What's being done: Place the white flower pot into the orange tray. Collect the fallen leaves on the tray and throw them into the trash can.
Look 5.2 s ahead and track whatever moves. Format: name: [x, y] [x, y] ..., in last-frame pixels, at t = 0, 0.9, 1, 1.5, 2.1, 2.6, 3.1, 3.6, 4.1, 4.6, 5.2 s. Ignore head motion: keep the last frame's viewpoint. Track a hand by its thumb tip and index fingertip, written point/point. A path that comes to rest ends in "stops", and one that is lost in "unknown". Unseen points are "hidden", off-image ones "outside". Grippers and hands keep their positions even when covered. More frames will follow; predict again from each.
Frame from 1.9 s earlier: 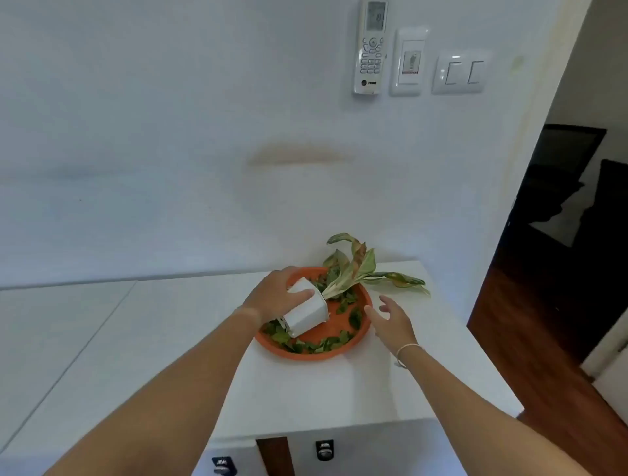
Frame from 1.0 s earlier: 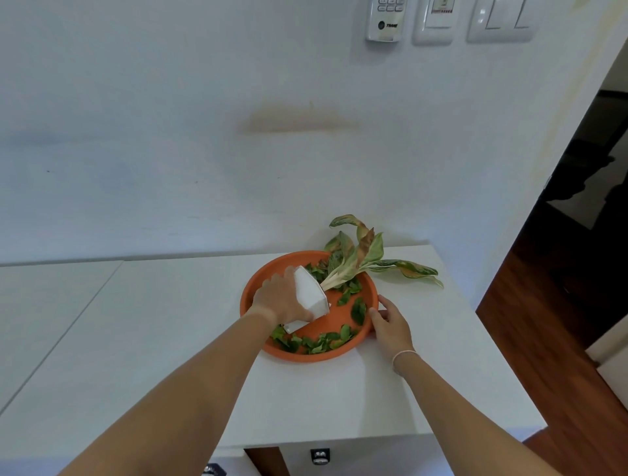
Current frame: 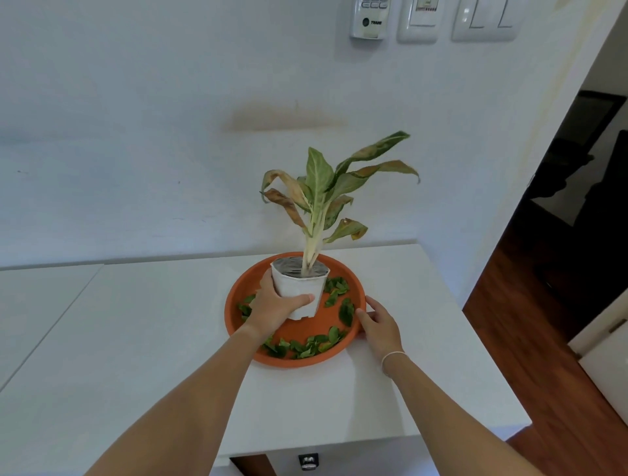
white flower pot with plant: [299, 285] [300, 297] stops
handful of fallen green leaves: [275, 346] [275, 346] [275, 346] [275, 346] [275, 346] [275, 346] [275, 346] [259, 339] [261, 336] [259, 338] [236, 330]
handful of fallen green leaves: [321, 343] [321, 343] [321, 343] [321, 343] [321, 343] [321, 343] [321, 343] [309, 339] [304, 340] [309, 340] [328, 329]
left hand: [317, 298]/[283, 267] [312, 319]/[290, 280] [313, 319]/[290, 279] [315, 319]/[289, 279] [318, 322]/[287, 282] [283, 329]/[258, 289] [283, 346]/[259, 304] [278, 340]/[266, 328] [266, 336]/[276, 336] [262, 328]/[280, 339] [246, 298]/[250, 311]
right hand: [360, 307]/[364, 294] [360, 308]/[363, 294] [361, 307]/[363, 295] [360, 307]/[363, 294] [360, 308]/[364, 295] [352, 310]/[358, 299] [298, 339]/[334, 320] [306, 341]/[324, 328] [310, 338]/[302, 332] [319, 339]/[305, 344] [326, 327]/[317, 317]

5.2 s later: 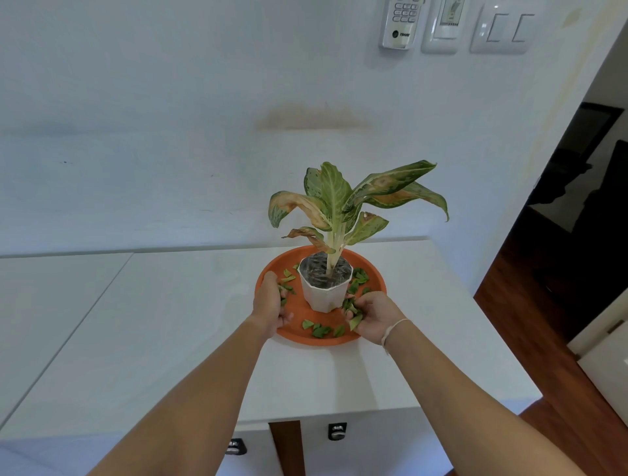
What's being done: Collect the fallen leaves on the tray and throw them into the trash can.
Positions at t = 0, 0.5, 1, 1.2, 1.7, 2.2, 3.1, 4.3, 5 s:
handful of fallen green leaves: [283, 302] [286, 308] hidden hidden hidden [313, 313] [290, 312] hidden hidden
handful of fallen green leaves: [353, 312] [366, 307] [352, 317] [346, 320] [333, 328] [336, 328] [364, 321] [368, 324] [370, 326]
left hand: [279, 282]/[284, 292] [284, 293]/[294, 292] [288, 289]/[296, 302] [319, 313]/[304, 320] [320, 323]/[312, 326] [308, 309]/[307, 317] [282, 308]/[292, 305] [301, 295]/[300, 316] [291, 295]/[293, 310]
right hand: [352, 309]/[344, 300] [357, 286]/[362, 296] [348, 296]/[351, 305] [335, 317]/[336, 319] [337, 319]/[336, 329] [342, 317]/[343, 323] [349, 313]/[352, 311] [362, 297]/[363, 315] [363, 301]/[365, 317]

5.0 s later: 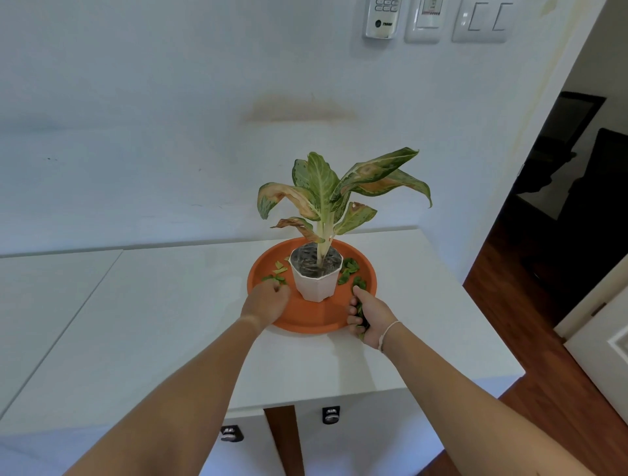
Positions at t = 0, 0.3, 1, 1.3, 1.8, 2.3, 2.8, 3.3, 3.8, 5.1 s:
handful of fallen green leaves: hidden hidden hidden hidden hidden hidden hidden [538, 408] hidden outside
handful of fallen green leaves: [361, 314] [360, 315] [365, 328] [363, 327] [366, 330] [370, 330] [422, 365] [608, 449] outside outside
left hand: [283, 285]/[284, 300] [250, 279]/[254, 293] [283, 285]/[285, 308] [290, 309]/[282, 316] [283, 302]/[285, 308] [295, 290]/[294, 299] [370, 328]/[368, 328] [540, 393]/[550, 397] outside outside
right hand: [353, 289]/[355, 304] [352, 290]/[354, 305] [360, 299]/[360, 318] [358, 300]/[359, 318] [360, 303]/[362, 320] [366, 303]/[368, 319] [422, 329]/[421, 350] [613, 399]/[606, 428] outside outside

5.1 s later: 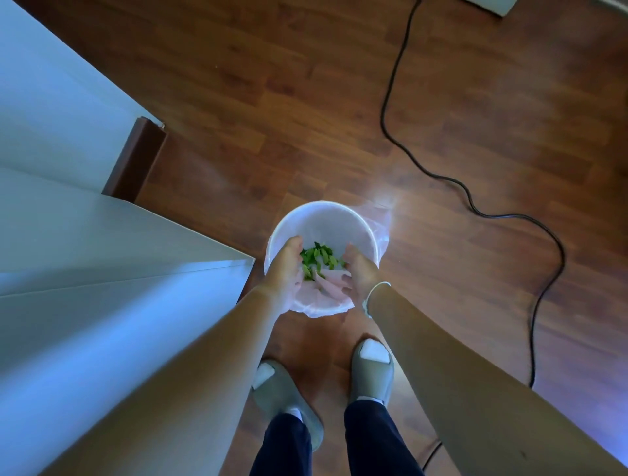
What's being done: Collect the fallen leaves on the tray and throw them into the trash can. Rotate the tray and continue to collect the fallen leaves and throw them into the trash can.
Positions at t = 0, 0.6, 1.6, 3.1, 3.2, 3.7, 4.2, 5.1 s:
left hand: [306, 240]/[307, 251] [309, 236]/[317, 243] unknown
right hand: [346, 245]/[340, 255] [345, 267]/[340, 273] unknown

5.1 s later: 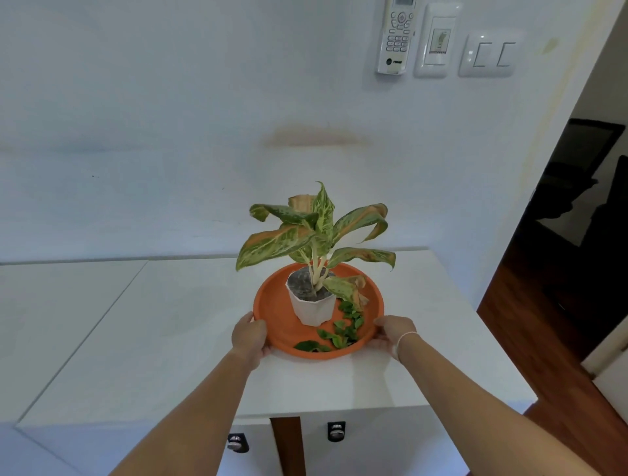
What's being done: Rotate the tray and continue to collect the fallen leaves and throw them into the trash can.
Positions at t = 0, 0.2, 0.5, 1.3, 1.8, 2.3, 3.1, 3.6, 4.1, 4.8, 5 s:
white flower pot with plant: [312, 296] [317, 286] stops
small bunch of dark green leaves: [307, 345] [300, 330] [296, 326] [282, 324] [286, 323] [287, 323] [308, 325] [305, 326] [293, 317] [281, 314] [283, 313]
handful of green leaf scraps: [344, 330] [345, 318] [344, 319] [340, 326] [339, 328] [348, 315] [343, 316] [342, 323] [328, 327] [319, 328] [327, 326]
left hand: [261, 326]/[255, 312] [281, 329]/[266, 312] [291, 334]/[275, 316] [267, 328]/[271, 313] [296, 325]/[283, 314] [295, 325]/[288, 319] [317, 330]/[299, 324] [294, 323]/[307, 323] [279, 318]/[300, 323] [274, 313]/[285, 311] [280, 313]/[290, 307]
right hand: [375, 328]/[371, 325] [368, 331]/[363, 328] [363, 334]/[361, 331] [375, 329]/[372, 329] [350, 319]/[372, 295] [347, 319]/[366, 290] [329, 330]/[347, 296] [351, 319]/[346, 318] [342, 321]/[329, 318] [327, 330]/[317, 327] [333, 326]/[325, 323]

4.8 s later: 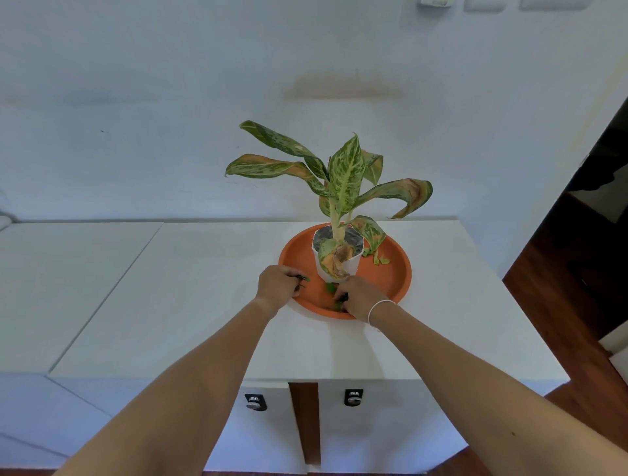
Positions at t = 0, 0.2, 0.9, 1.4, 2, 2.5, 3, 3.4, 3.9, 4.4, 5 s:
small bunch of dark green leaves: [299, 282] [301, 280] [306, 283] [301, 284] [315, 292] [307, 287] [299, 283] [296, 285] [296, 283] [299, 289] [314, 309]
handful of green leaf scraps: [339, 296] [347, 295] [386, 283] [390, 286] [367, 276] [348, 288] [338, 287] [335, 290] [346, 282] [386, 302] [412, 319]
left hand: [292, 280]/[304, 278] [299, 280]/[309, 274] [301, 277]/[304, 277] [296, 271]/[296, 278] [320, 299]/[310, 300] [302, 288]/[305, 299] [297, 275]/[295, 282] [296, 279]/[295, 284] [294, 277]/[295, 284] [294, 287]/[291, 293] [314, 281]/[316, 296]
right hand: [347, 299]/[336, 296] [353, 295]/[345, 292] [386, 267]/[387, 271] [375, 274]/[388, 274] [346, 278]/[365, 285] [351, 284]/[347, 281] [337, 289]/[336, 278] [336, 292]/[328, 286] [341, 283]/[338, 283] [380, 280]/[389, 290] [396, 294]/[404, 306]

